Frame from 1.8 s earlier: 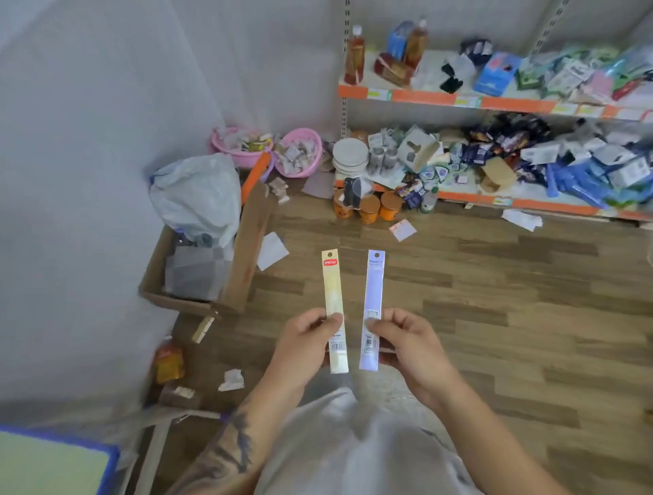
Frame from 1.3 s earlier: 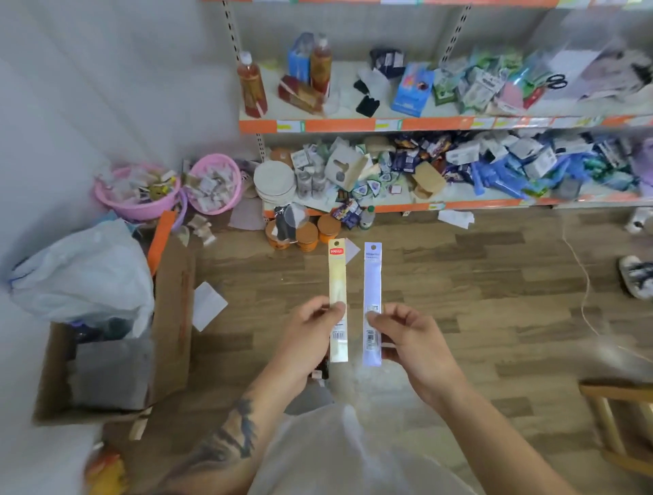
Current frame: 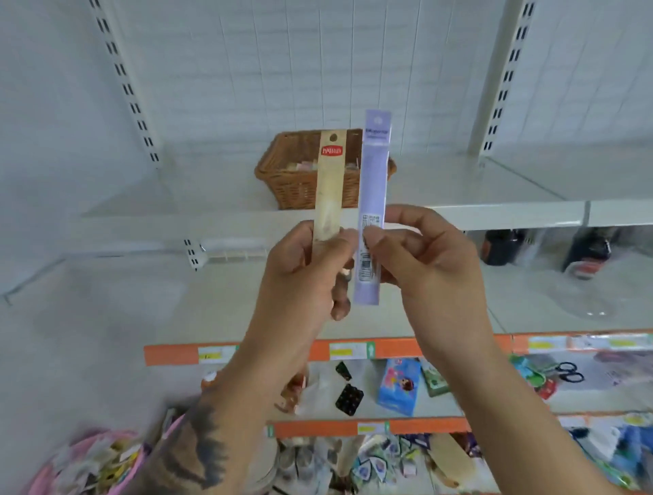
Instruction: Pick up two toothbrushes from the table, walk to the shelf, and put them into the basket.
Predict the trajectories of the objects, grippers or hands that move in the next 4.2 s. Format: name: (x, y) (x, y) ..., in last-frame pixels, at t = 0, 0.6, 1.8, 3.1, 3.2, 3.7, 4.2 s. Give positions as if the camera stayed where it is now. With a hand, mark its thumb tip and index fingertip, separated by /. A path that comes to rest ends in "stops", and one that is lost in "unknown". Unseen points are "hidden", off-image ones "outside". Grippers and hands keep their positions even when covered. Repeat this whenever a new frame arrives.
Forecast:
pale yellow toothbrush pack: (328, 209) (299, 67) (297, 68) (336, 164) (335, 163) (337, 153) hidden
lavender toothbrush pack: (371, 207) (335, 80) (347, 164) (347, 164) (347, 164) (347, 164) hidden
left hand: (350, 232)/(349, 250) (334, 92)/(346, 111) (288, 69)/(326, 94) (305, 188)/(303, 171) (305, 190)/(303, 171) (271, 244)/(260, 199) outside
right hand: (375, 231)/(375, 221) (357, 82)/(361, 76) (328, 66)/(328, 77) (358, 147)/(346, 151) (359, 147)/(345, 149) (283, 247)/(284, 221) outside

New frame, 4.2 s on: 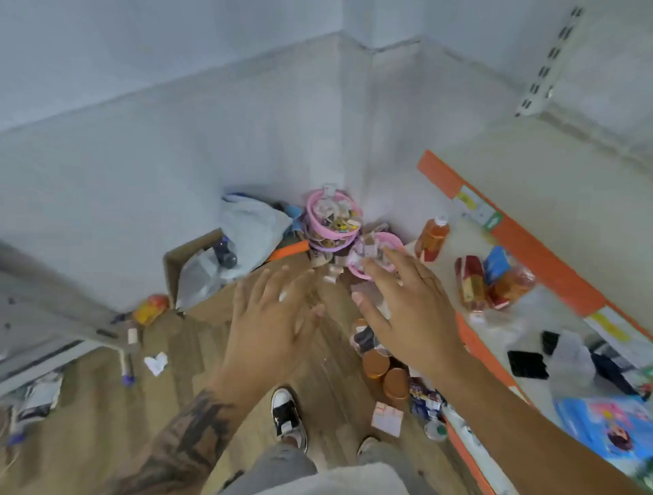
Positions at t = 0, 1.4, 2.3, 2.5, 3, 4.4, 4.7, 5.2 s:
left hand: (318, 308)/(312, 276) outside outside outside outside outside outside outside
right hand: (361, 291)/(366, 264) outside outside outside outside outside outside outside

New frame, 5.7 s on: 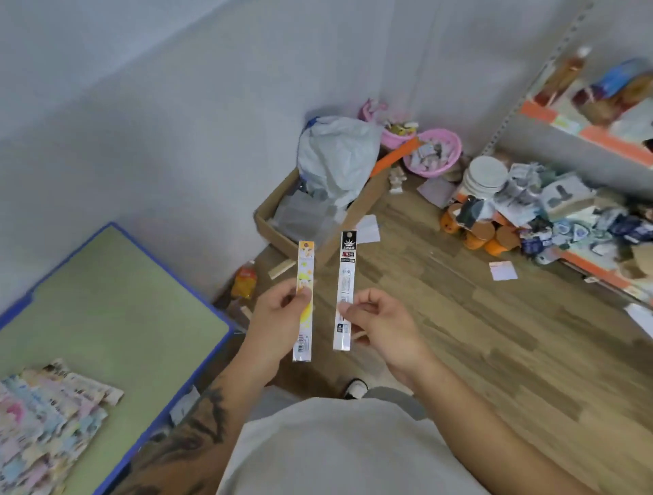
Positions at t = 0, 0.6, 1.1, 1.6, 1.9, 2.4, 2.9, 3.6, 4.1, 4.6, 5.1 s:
orange and white cartoon toothbrush pack: (304, 300) (503, 245) (593, 147) outside outside outside outside outside outside outside outside
black and white toothbrush pack: (346, 290) (568, 250) (645, 132) outside outside outside outside outside hidden hidden hidden
left hand: (306, 288)/(321, 287) (537, 228)/(547, 235) (619, 117)/(623, 126) outside outside outside outside outside outside outside outside
right hand: (339, 305)/(346, 310) (554, 257)/(559, 268) (632, 142)/(630, 146) outside outside outside outside outside outside outside outside

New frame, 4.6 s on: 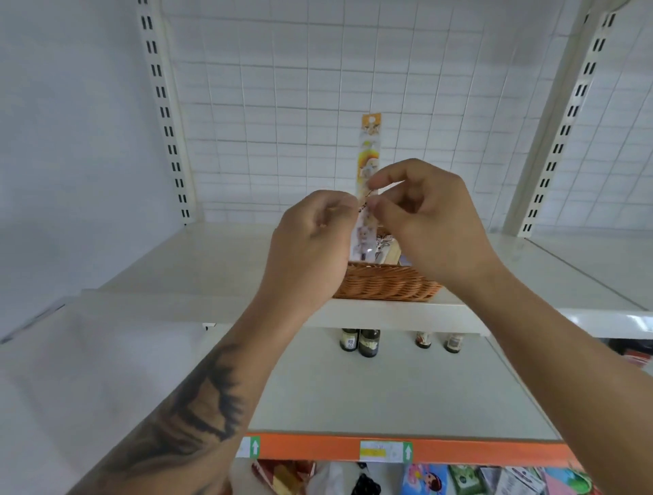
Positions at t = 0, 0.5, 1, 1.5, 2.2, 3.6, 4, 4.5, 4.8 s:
orange and white cartoon toothbrush pack: (366, 189) (368, 249) hidden hidden hidden hidden hidden hidden hidden
left hand: (347, 203)/(360, 207) (348, 288)/(340, 255) (342, 312)/(330, 251) outside unknown
right hand: (377, 200)/(371, 191) (382, 241)/(368, 246) (355, 294)/(363, 258) outside/(204, 484) unknown

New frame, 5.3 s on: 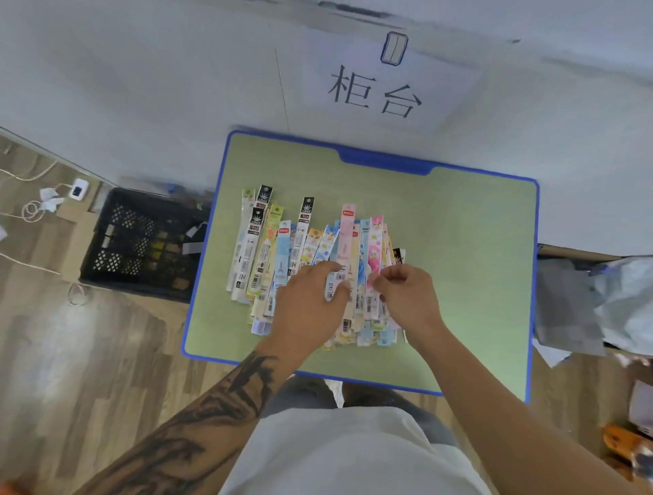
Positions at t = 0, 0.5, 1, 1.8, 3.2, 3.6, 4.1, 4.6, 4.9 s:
pink cartoon toothbrush pack: (373, 265) (379, 274) (342, 298) (421, 364) outside outside hidden hidden hidden
plain pink toothbrush pack: hidden hidden (372, 268) (472, 361) outside outside hidden hidden hidden
left hand: (344, 281)/(337, 264) (361, 289)/(358, 288) (345, 291)/(349, 299) (435, 355)/(426, 371) outside outside unknown
right hand: (373, 275)/(375, 281) (384, 283)/(381, 291) (371, 281)/(385, 283) (475, 373)/(478, 374) outside outside unknown

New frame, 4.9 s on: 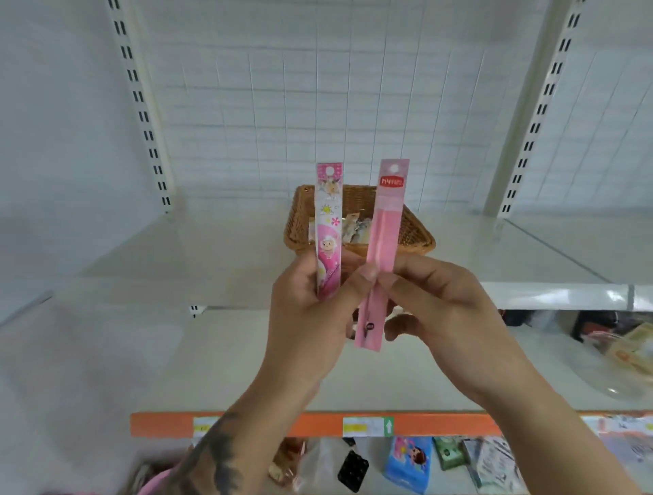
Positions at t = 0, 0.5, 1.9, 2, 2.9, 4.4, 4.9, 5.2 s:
pink cartoon toothbrush pack: (329, 247) (312, 193) (376, 190) (381, 186) (353, 227) hidden hidden hidden
plain pink toothbrush pack: (382, 254) (381, 190) (364, 215) (364, 215) (364, 215) hidden hidden hidden
left hand: (369, 267)/(359, 270) (318, 194)/(338, 208) (313, 274)/(313, 262) (302, 295)/(294, 275) (297, 317)/(287, 272) unknown
right hand: (384, 274)/(355, 273) (390, 192)/(383, 187) (390, 211)/(384, 192) (394, 197)/(381, 186) (376, 211)/(371, 220) unknown

